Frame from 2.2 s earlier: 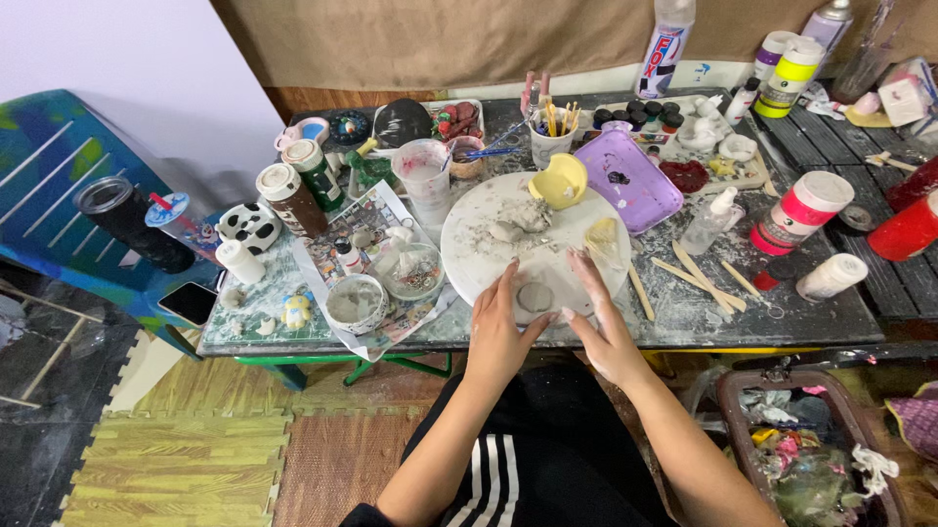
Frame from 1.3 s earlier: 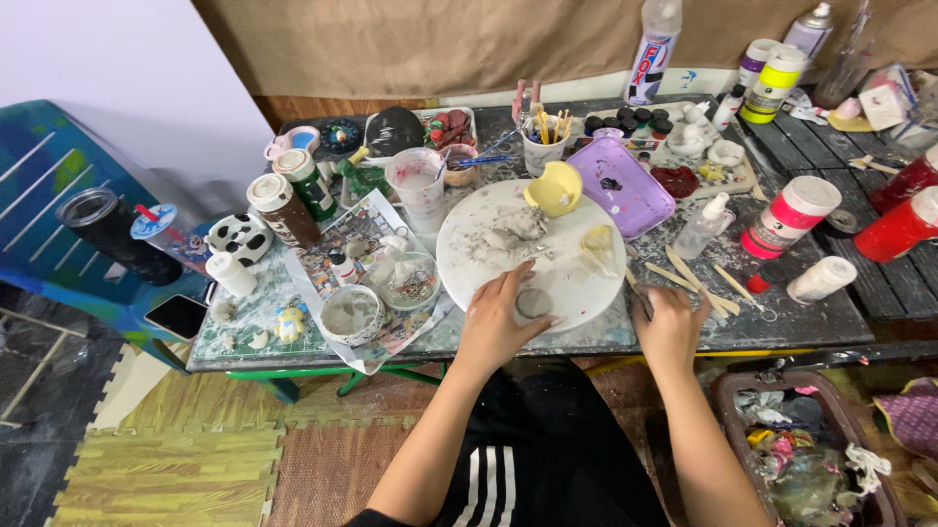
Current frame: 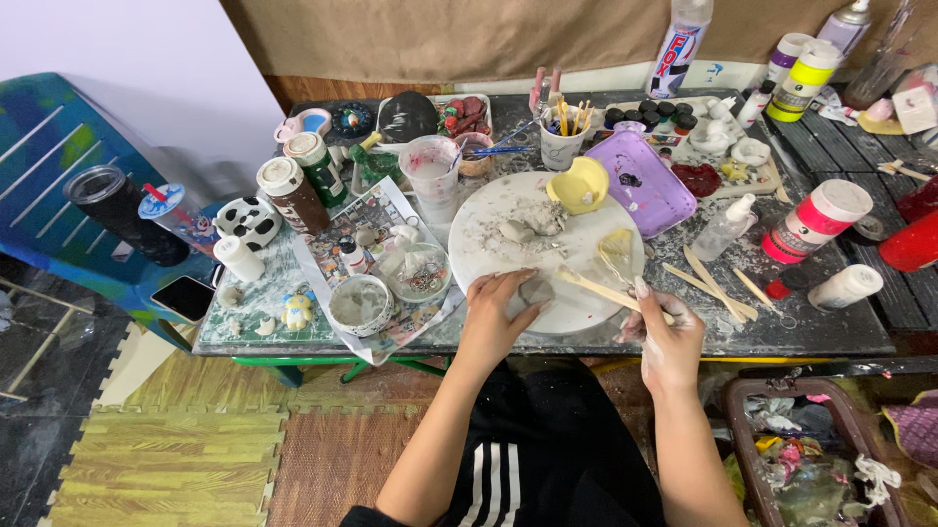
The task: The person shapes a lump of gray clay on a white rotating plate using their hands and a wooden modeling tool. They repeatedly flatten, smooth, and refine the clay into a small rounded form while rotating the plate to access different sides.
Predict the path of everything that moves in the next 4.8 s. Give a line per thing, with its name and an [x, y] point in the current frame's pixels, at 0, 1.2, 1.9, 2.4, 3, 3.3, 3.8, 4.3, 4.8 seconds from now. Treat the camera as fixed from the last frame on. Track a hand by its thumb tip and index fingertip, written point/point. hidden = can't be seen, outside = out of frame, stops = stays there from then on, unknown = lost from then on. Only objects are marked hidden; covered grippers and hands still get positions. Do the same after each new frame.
wooden modeling spatula: [611, 294] [695, 299] [674, 309] [660, 324] stops
wooden modeling knife: [714, 284] [714, 284] [714, 284] [715, 275] [707, 285] [724, 289] [606, 282] [585, 311] [600, 314]
left hand: [541, 309]/[533, 273] [540, 297]/[528, 262] [551, 306]/[540, 275] [543, 304]/[533, 261] [546, 324]/[549, 285] [556, 331]/[551, 289] [571, 335]/[555, 290] [573, 341]/[551, 290] [563, 345]/[548, 293]
right hand: [644, 292]/[637, 300] [686, 302]/[689, 295] [646, 312]/[641, 300] [720, 292]/[722, 284] [733, 293]/[741, 288] [760, 301]/[770, 294] [647, 309]/[648, 304] [625, 335]/[637, 325] [645, 331]/[654, 323]

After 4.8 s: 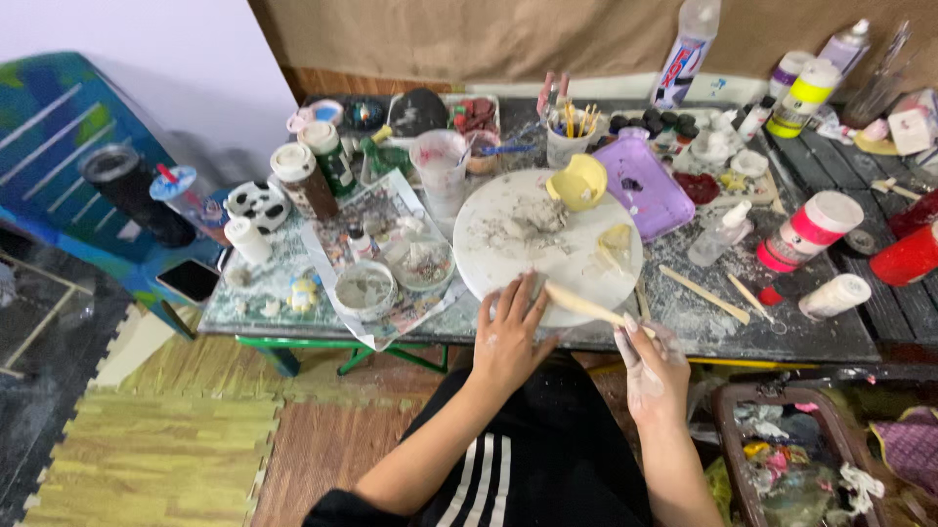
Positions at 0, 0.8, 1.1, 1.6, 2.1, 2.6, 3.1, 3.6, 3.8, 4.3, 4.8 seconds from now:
wooden modeling knife: [591, 307] [598, 305] [580, 304] [579, 316] [580, 316] [608, 291] [578, 320] [574, 317] [571, 316] [569, 321] [563, 320]
left hand: [554, 340]/[542, 287] [554, 332]/[547, 282] [556, 334]/[531, 267] [558, 335]/[556, 285] [555, 338]/[557, 287] [558, 338]/[555, 282] [551, 344]/[553, 278] [541, 323]/[549, 280] [546, 332]/[555, 279] [545, 339]/[548, 284] [539, 336]/[542, 283]
right hand: [635, 329]/[643, 321] [615, 336]/[622, 321] [616, 336]/[609, 343] [594, 326]/[580, 350] [588, 323]/[581, 350] [630, 316]/[623, 336] [585, 323]/[575, 352] stops

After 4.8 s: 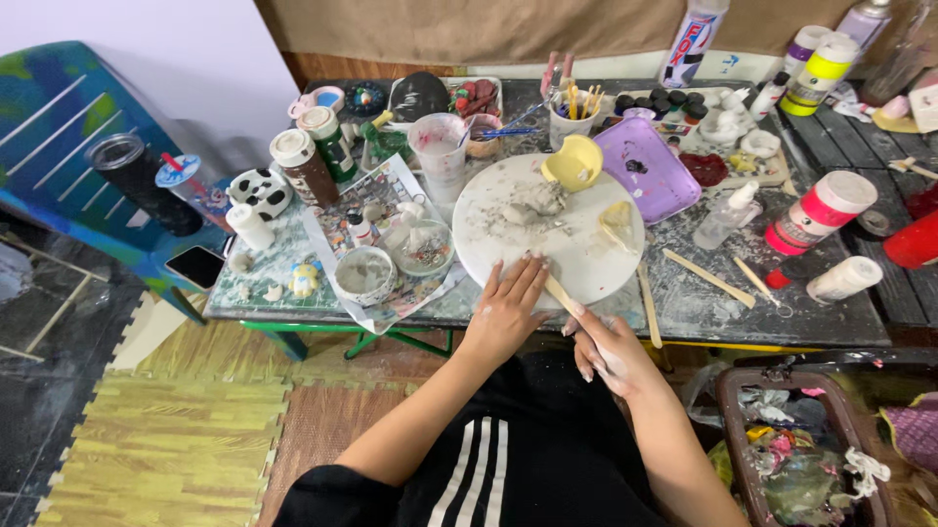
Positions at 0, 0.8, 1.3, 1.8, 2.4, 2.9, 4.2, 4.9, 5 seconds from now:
wooden modeling knife: [566, 300] [574, 291] [568, 288] [573, 290] [582, 290] [582, 286] [600, 280] [594, 296] [593, 297]
left hand: [543, 316]/[545, 263] [545, 317]/[552, 254] [552, 314]/[551, 262] [550, 315]/[554, 261] [555, 321]/[568, 258] [562, 315]/[571, 255] [556, 311]/[557, 265] [576, 313]/[573, 254] [575, 314]/[577, 261]
right hand: [583, 305]/[572, 332] [586, 298]/[577, 326] [582, 299]/[575, 326] [585, 299]/[581, 327] [591, 298]/[584, 332] [590, 297]/[583, 329] [619, 302]/[595, 328] [610, 307]/[603, 334] [608, 308]/[602, 337]

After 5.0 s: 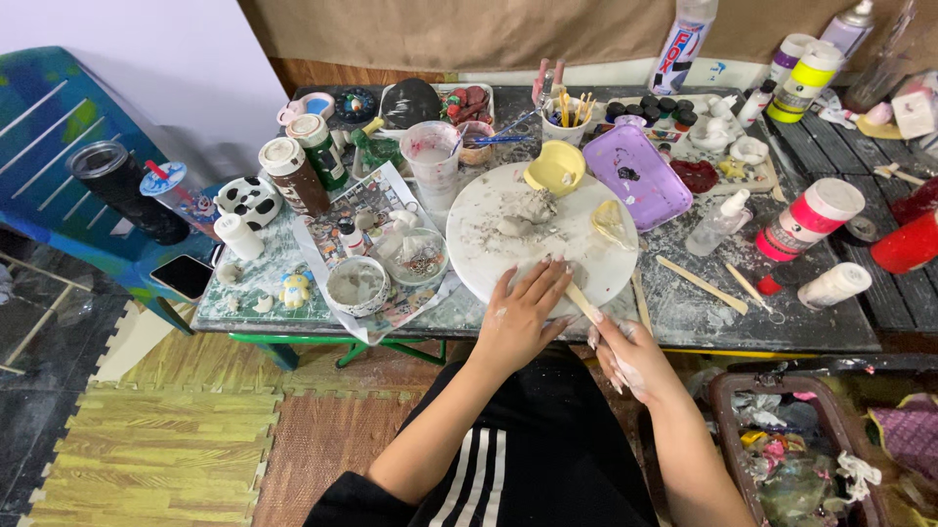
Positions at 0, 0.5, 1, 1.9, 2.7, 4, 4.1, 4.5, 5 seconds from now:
small gray clay disc: [573, 275] [573, 271] [566, 274] [559, 287] [558, 298] [553, 304] [555, 305] [561, 301] [550, 300]
wooden modeling knife: [586, 306] [586, 301] [687, 275] [677, 272] stops
left hand: [568, 322]/[569, 270] [567, 323]/[553, 261] [576, 298]/[573, 246] [569, 310]/[563, 251] [560, 327]/[563, 269] [559, 337]/[553, 267] [546, 316]/[560, 272] [548, 304]/[559, 278] [539, 297]/[548, 272]
right hand: [601, 316]/[595, 344] [604, 311]/[597, 332] [683, 290]/[690, 296] [581, 290]/[565, 284] [568, 307]/[558, 293] [564, 316]/[553, 306] [565, 313]/[554, 303] [568, 306]/[581, 288] [570, 297]/[566, 294]

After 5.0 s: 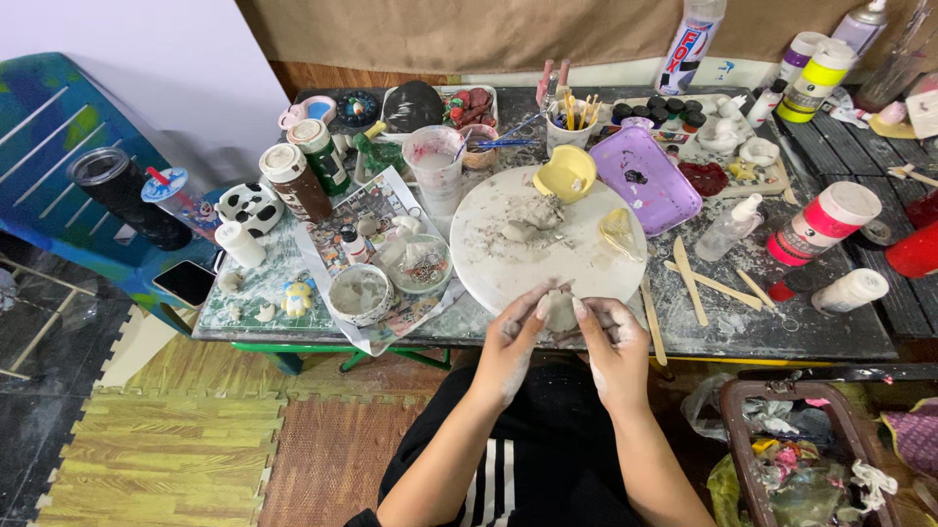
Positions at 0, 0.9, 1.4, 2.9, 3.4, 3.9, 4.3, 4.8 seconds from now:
small gray clay disc: [558, 310] [451, 278] [424, 275] [508, 291] [506, 284] [509, 276] [538, 285] [561, 297]
left hand: [547, 308]/[556, 282] [421, 273]/[442, 252] [399, 274]/[416, 247] [488, 272]/[507, 249] [485, 274]/[505, 249] [482, 275]/[496, 247] [518, 281]/[537, 261] [549, 326]/[539, 279]
right hand: [580, 307]/[576, 304] [456, 187]/[455, 170] [407, 145]/[416, 135] [516, 308]/[528, 283] [511, 314]/[515, 279] [533, 295]/[546, 242] [539, 313]/[542, 264] [587, 316]/[592, 280]

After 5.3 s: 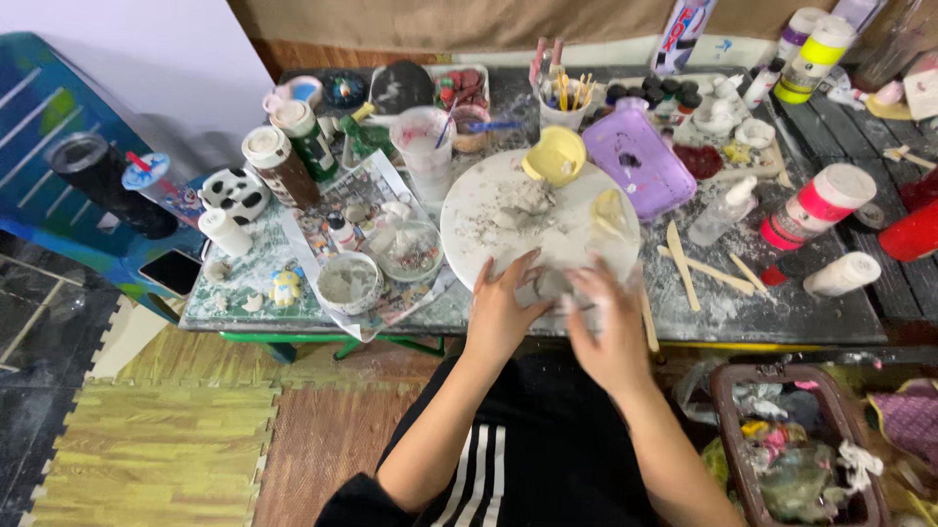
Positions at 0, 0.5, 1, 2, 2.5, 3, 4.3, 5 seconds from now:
small gray clay disc: [551, 284] [544, 293] [541, 296] [516, 298] [535, 293] [537, 294] [537, 305] [548, 300]
left hand: [551, 305]/[534, 253] [540, 312]/[528, 275] [535, 310]/[522, 265] [520, 311]/[495, 246] [532, 309]/[512, 255] [529, 324]/[518, 260] [515, 304]/[527, 268] [531, 330]/[514, 256]
right hand: [565, 306]/[584, 263] [553, 318]/[571, 277] [540, 320]/[564, 270] [514, 329]/[518, 275] [546, 328]/[570, 280] [555, 325]/[575, 281] [533, 347]/[557, 293] [550, 342]/[568, 285]

